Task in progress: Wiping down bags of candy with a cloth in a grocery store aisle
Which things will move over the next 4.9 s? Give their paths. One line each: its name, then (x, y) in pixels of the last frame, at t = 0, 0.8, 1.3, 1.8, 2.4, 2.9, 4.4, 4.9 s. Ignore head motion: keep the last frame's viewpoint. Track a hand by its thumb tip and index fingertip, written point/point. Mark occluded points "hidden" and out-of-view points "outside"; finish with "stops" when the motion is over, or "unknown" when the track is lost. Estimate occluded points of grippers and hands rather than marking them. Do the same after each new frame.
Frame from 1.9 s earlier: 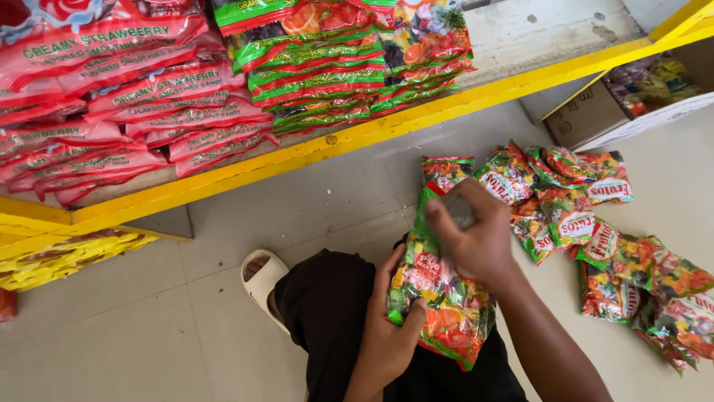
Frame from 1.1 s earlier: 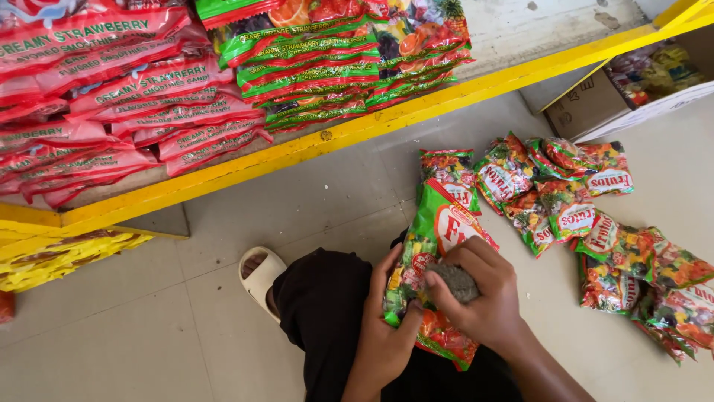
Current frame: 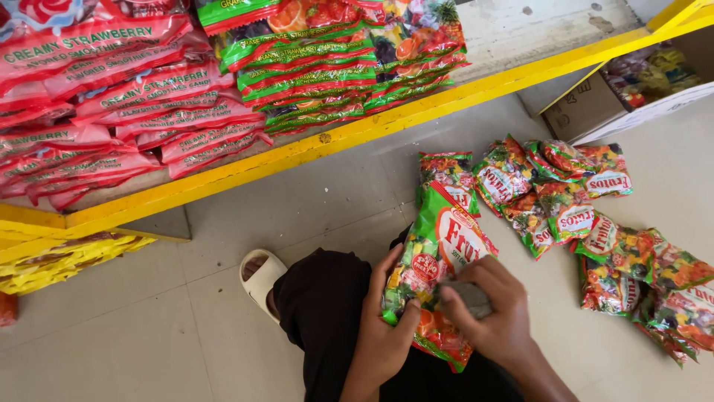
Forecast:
gray cloth: (467, 298) (478, 252) (471, 302) (464, 304) (462, 304) (461, 303) (458, 282) (492, 251)
right hand: (444, 293)/(456, 288) (458, 244)/(466, 241) (449, 297)/(460, 291) (442, 302)/(452, 294) (440, 301)/(452, 292) (440, 299)/(450, 291) (435, 276)/(442, 273) (478, 238)/(486, 240)

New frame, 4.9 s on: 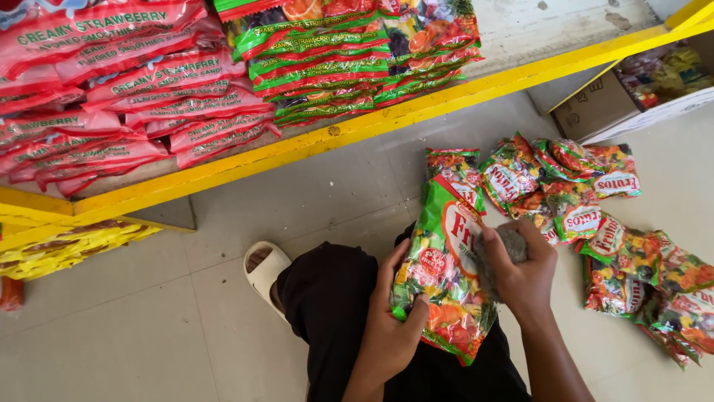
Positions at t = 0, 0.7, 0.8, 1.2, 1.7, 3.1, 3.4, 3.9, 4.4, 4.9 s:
gray cloth: (502, 249) (456, 281) (452, 269) (476, 222) (467, 272) (510, 243) (515, 255) (517, 284) (482, 321) (457, 347)
right hand: (488, 235)/(496, 238) (431, 275)/(443, 268) (427, 264)/(440, 256) (456, 211)/(469, 214) (444, 266)/(457, 258) (502, 224)/(501, 227) (504, 245)/(505, 252) (501, 272)/(511, 272) (459, 317)/(476, 306) (424, 359)/(435, 342)

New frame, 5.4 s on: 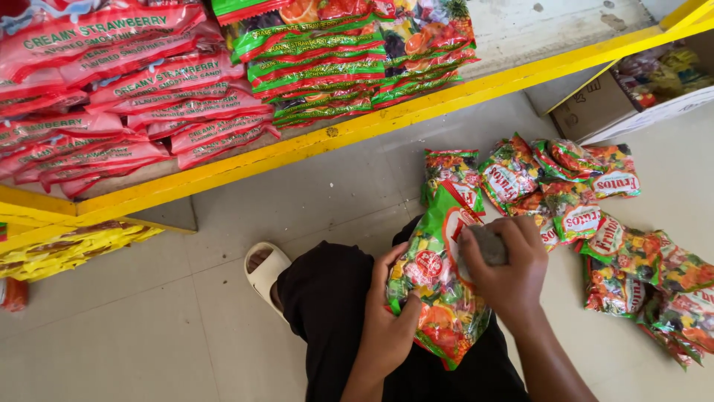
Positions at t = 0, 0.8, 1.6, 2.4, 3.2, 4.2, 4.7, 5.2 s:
gray cloth: (484, 245) (497, 256) (492, 260) (487, 270) (468, 299) (446, 294) (473, 236) (443, 282)
right hand: (465, 237)/(485, 233) (478, 247)/(497, 245) (472, 252)/(490, 245) (462, 268)/(480, 253) (446, 317)/(457, 288) (425, 306)/(431, 280) (456, 232)/(470, 215) (418, 292)/(422, 264)

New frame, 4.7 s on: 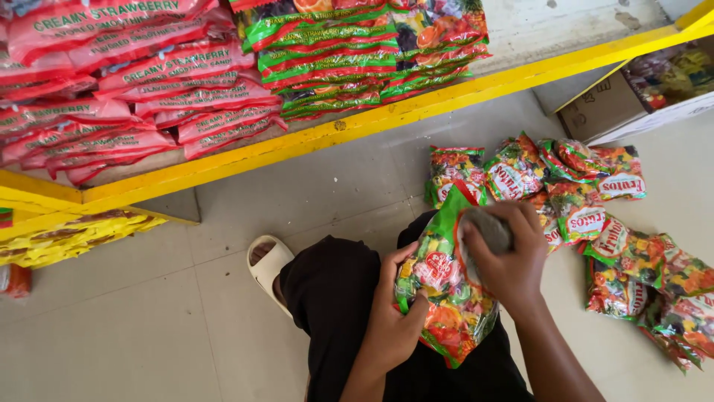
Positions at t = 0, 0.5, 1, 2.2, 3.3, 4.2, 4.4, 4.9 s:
green Frutos candy bag: (446, 279) (445, 264) (446, 281) (442, 268) (449, 277) (450, 276) (447, 278) (447, 270)
gray cloth: (485, 234) (453, 279) (486, 236) (463, 281) (496, 287) (483, 306) (493, 264) (468, 286)
right hand: (467, 230)/(483, 213) (428, 289)/(434, 260) (469, 233)/(483, 216) (441, 288)/(449, 260) (477, 285)/(488, 269) (464, 310)/(473, 283) (472, 261)/(485, 243) (449, 288)/(460, 262)

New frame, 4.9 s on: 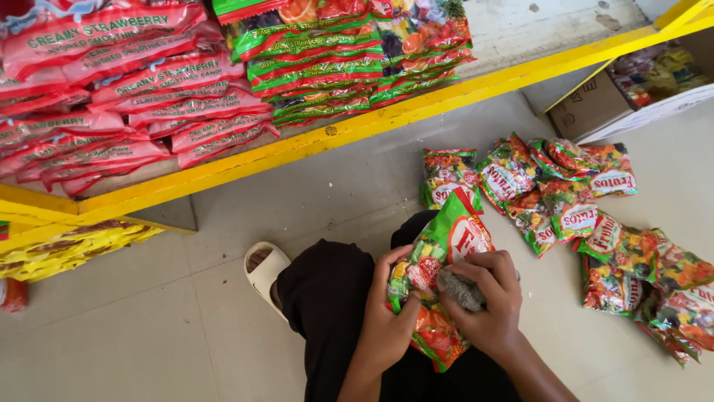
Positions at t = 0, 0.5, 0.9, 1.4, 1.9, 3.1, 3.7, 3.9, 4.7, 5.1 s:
green Frutos candy bag: (440, 275) (439, 275) (440, 275) (439, 275) (436, 294) (454, 281) (450, 281) (452, 281) (444, 275) (444, 276)
gray cloth: (462, 289) (463, 287) (463, 287) (463, 282) (436, 248) (530, 274) (482, 231) (517, 207) (478, 290) (476, 289)
right hand: (444, 292)/(452, 266) (441, 286)/(453, 268) (440, 287)/(451, 268) (443, 285)/(457, 244) (418, 248)/(415, 227) (551, 239)/(544, 238) (486, 198)/(486, 197) (541, 175)/(547, 177) (444, 323)/(456, 291) (443, 315)/(457, 285)

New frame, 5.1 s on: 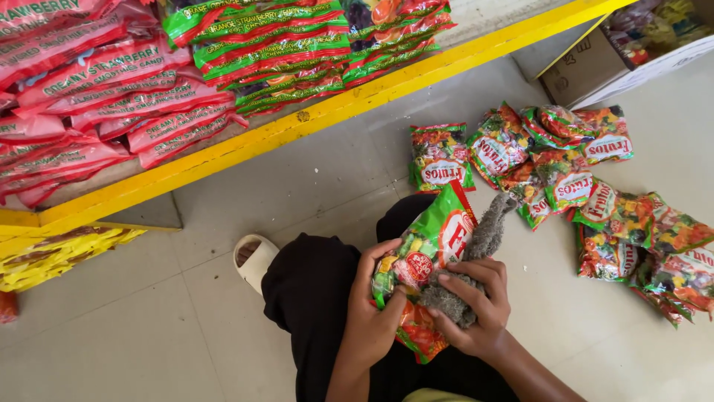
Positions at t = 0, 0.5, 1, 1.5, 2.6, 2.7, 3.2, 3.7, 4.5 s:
green Frutos candy bag: (426, 269) (425, 269) (423, 270) (424, 278) (427, 268) (419, 268) (421, 270) (417, 274) (424, 293)
gray cloth: (463, 279) (463, 278) (451, 304) (475, 257) (479, 287) (466, 282) (468, 282) (474, 276) (437, 254)
left hand: (402, 295)/(399, 246) (402, 296)/(399, 246) (401, 298)/(398, 249) (400, 297)/(397, 248) (398, 290)/(386, 245) (396, 288)/(384, 245) (395, 289)/(382, 244) (393, 293)/(367, 237) (404, 292)/(398, 256)
right hand: (430, 308)/(442, 276) (432, 309)/(444, 278) (430, 326)/(425, 284) (454, 262)/(468, 237) (461, 294)/(474, 264) (444, 294)/(456, 259) (447, 289)/(458, 260) (451, 281)/(463, 257) (421, 256)/(429, 229)

